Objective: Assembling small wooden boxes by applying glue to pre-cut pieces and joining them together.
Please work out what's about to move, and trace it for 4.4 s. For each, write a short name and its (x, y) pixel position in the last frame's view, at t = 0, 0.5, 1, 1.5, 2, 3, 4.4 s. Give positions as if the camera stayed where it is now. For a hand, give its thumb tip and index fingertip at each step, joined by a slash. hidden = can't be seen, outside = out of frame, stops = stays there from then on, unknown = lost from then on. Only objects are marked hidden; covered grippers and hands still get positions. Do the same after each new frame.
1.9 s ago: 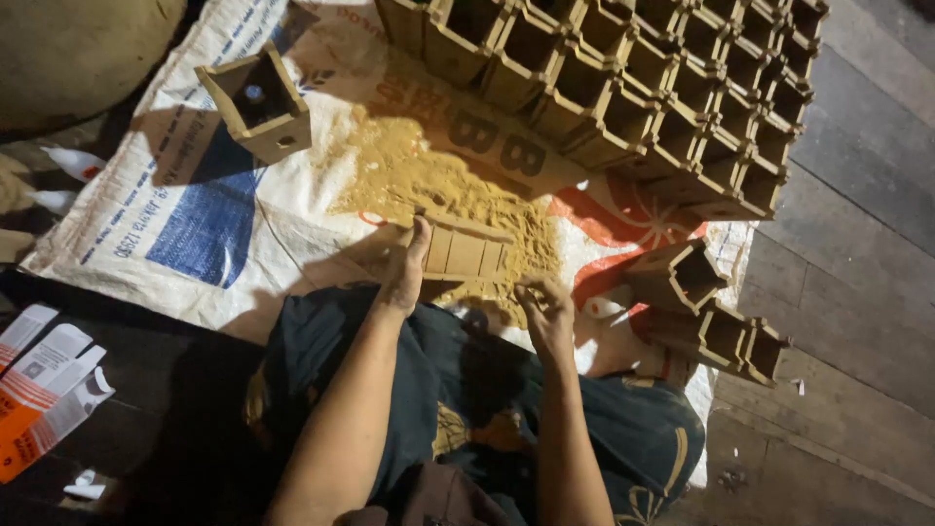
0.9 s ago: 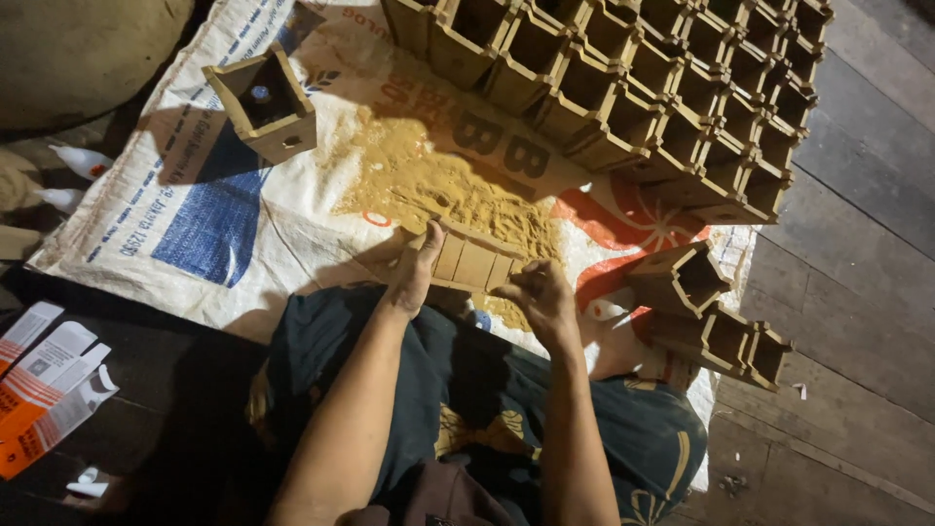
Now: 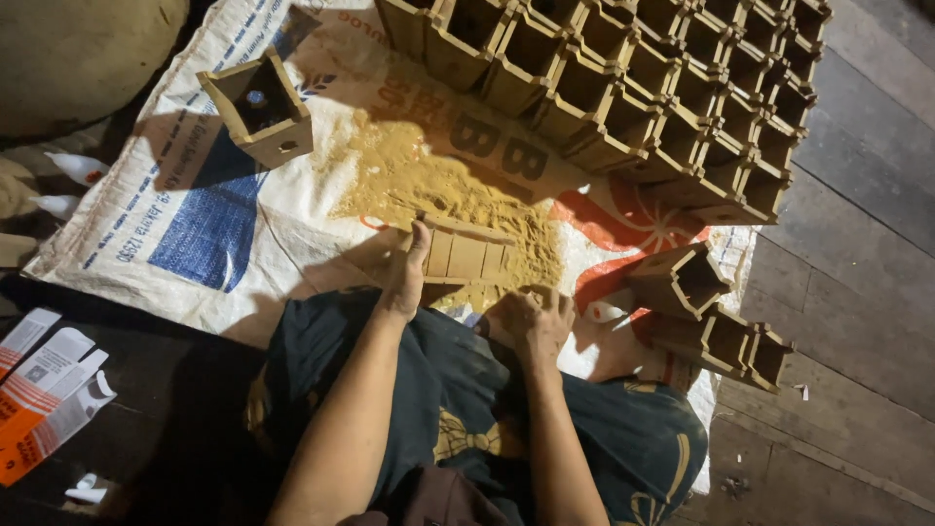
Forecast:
left hand: (421, 212)/(423, 218) (432, 218)/(436, 221) (440, 219)/(449, 227) (438, 216)/(447, 222) (435, 213)/(432, 214) (420, 218)/(429, 211) (427, 213)/(442, 200)
right hand: (508, 307)/(514, 294) (482, 289)/(487, 288) (474, 283)/(513, 274) (472, 279)/(524, 257) (511, 300)/(517, 289) (434, 303)/(445, 274) (465, 270)/(463, 273)

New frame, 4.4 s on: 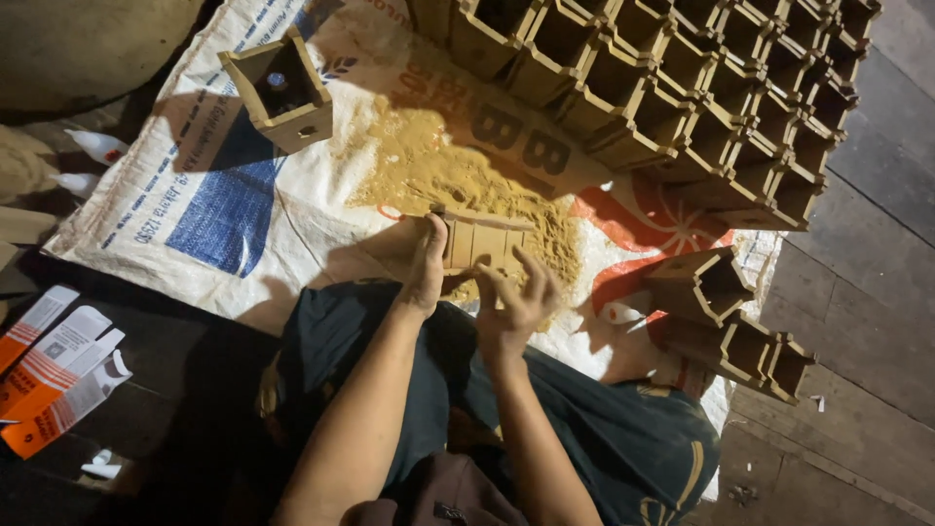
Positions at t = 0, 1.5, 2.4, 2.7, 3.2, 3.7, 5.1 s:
small grooved wooden box: (484, 245) (483, 255) (488, 255) (491, 260) stops
left hand: (447, 208)/(461, 194) (460, 215)/(504, 217) (428, 220)/(445, 215) (433, 215)/(448, 214) (446, 216)/(454, 213) (450, 214)/(457, 208) (443, 224)/(461, 216)
right hand: (482, 266)/(480, 269) (460, 270)/(501, 224) (534, 283)/(538, 281) (508, 294)/(527, 286) (525, 286)/(540, 278) (500, 294)/(533, 279) (508, 277)/(530, 282)

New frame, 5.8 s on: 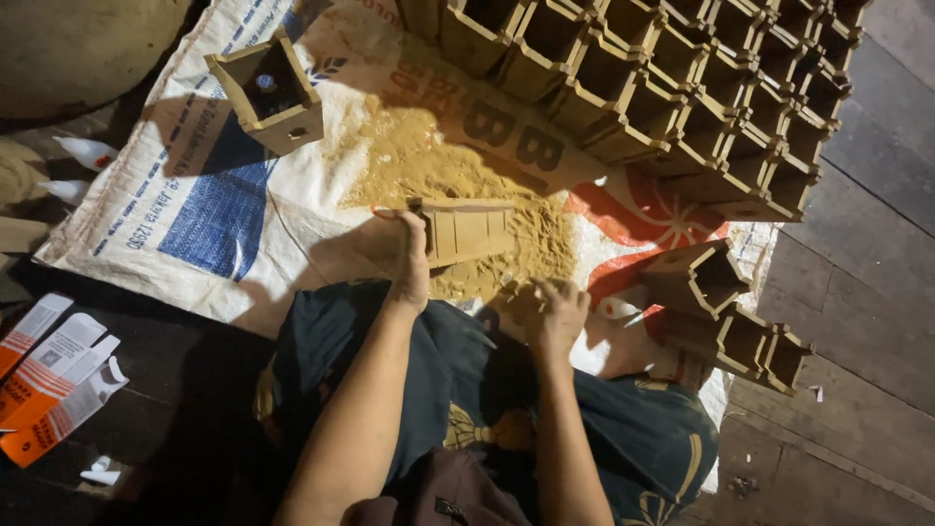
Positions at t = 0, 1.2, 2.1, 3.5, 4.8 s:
small grooved wooden box: (466, 232) (488, 252) (487, 249) (488, 256) (488, 259)
left hand: (422, 208)/(421, 198) (442, 215)/(467, 220) (418, 218)/(435, 255) (439, 215)/(492, 246) (451, 224)/(498, 226)
right hand: (523, 289)/(532, 279) (446, 283)/(462, 282) (547, 277)/(545, 282) (522, 268)/(520, 272) (467, 282)/(484, 280)

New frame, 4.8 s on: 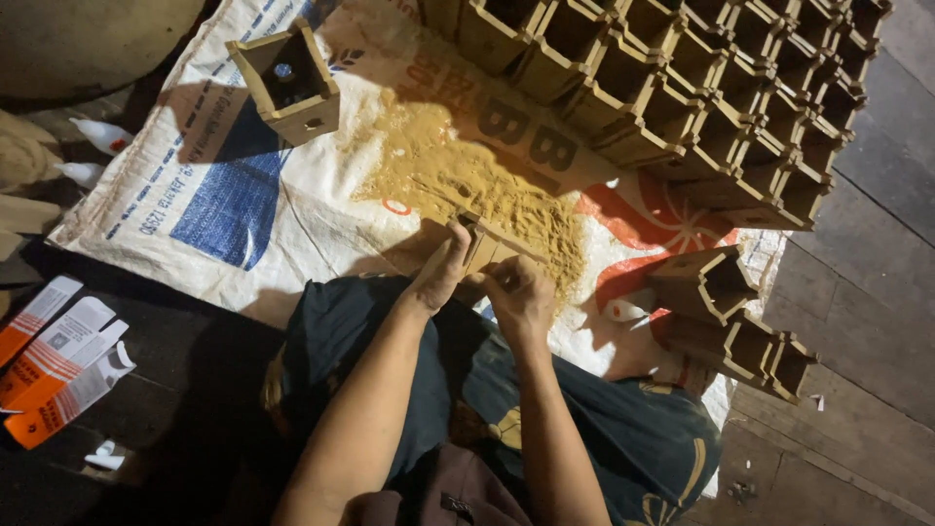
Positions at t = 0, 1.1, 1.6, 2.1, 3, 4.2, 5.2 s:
left hand: (463, 217)/(508, 221) (466, 211)/(515, 225) (439, 215)/(467, 218) (463, 220)/(495, 223) (458, 215)/(472, 257) (420, 207)/(443, 248) (450, 218)/(460, 244)
right hand: (474, 276)/(491, 275) (489, 264)/(508, 263) (542, 294)/(543, 285) (529, 284)/(534, 287) (524, 263)/(555, 260) (532, 279)/(556, 269) (513, 291)/(531, 290)

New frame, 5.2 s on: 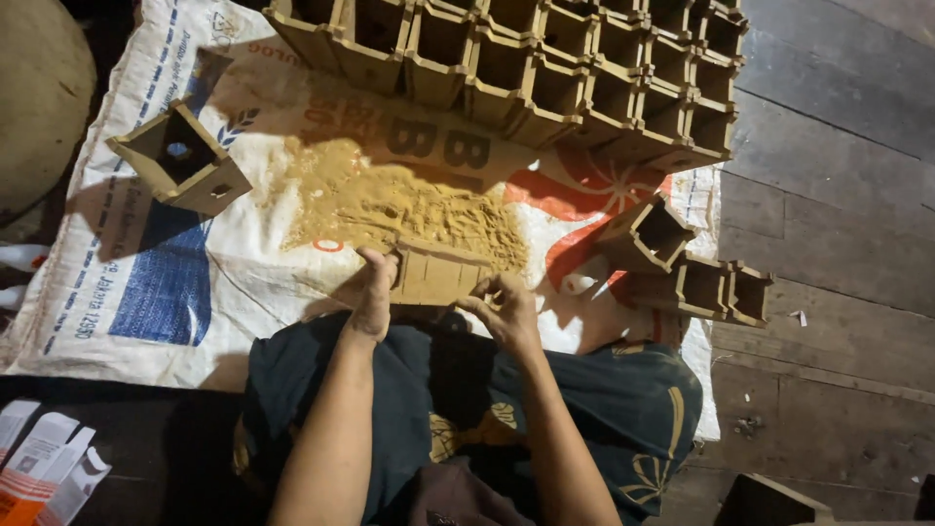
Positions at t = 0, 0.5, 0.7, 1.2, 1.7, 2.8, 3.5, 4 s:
small grooved wooden box: (438, 276) (441, 279) (432, 271) (436, 274) (441, 278) (436, 272) (437, 276) (417, 260)
left hand: (378, 244)/(400, 266) (368, 246)/(387, 286) (362, 247)/(378, 281) (375, 248)/(389, 283) (389, 253)/(409, 275) (381, 252)/(413, 264) (400, 249)/(441, 248) (334, 250)/(386, 221)
right hand: (458, 298)/(476, 291) (489, 281)/(494, 273) (476, 315)/(489, 297) (459, 299)/(465, 297) (444, 290)/(487, 266) (443, 293)/(447, 295) (450, 273)/(465, 278) (550, 291)/(594, 292)

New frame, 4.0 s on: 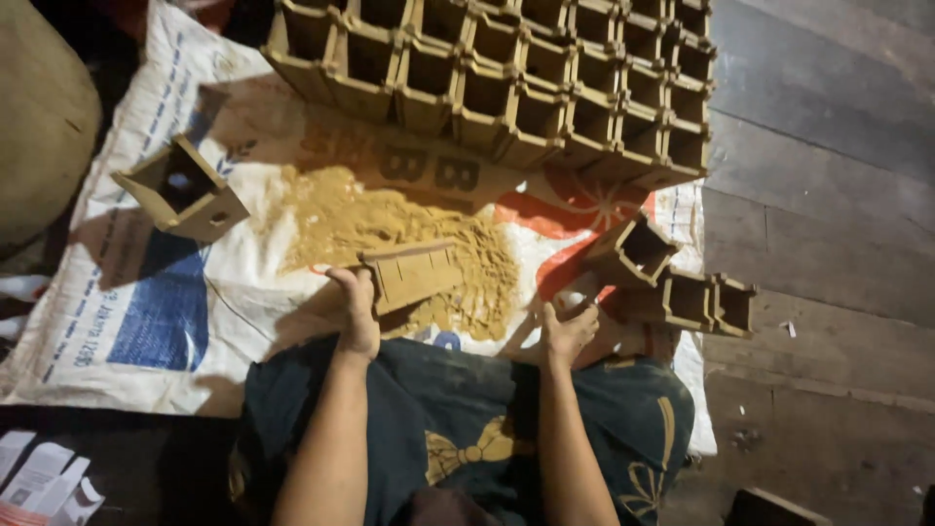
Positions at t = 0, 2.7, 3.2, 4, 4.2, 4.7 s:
small grooved wooden box: (412, 276) (398, 287) (414, 281) (418, 287) (416, 290) (412, 307)
small white glue bottle: (568, 304) (540, 287) (546, 290) (545, 302) (552, 312) (559, 309)
left hand: (332, 267)/(382, 239) (291, 279)/(358, 257) (324, 263)/(390, 254) (322, 274)/(396, 259) (322, 286)/(388, 261) (311, 313)/(384, 275)
right hand: (544, 305)/(587, 305) (532, 304)/(533, 280) (539, 300)/(542, 280) (536, 304)/(542, 291) (546, 317)/(549, 302) (550, 318)/(564, 304)

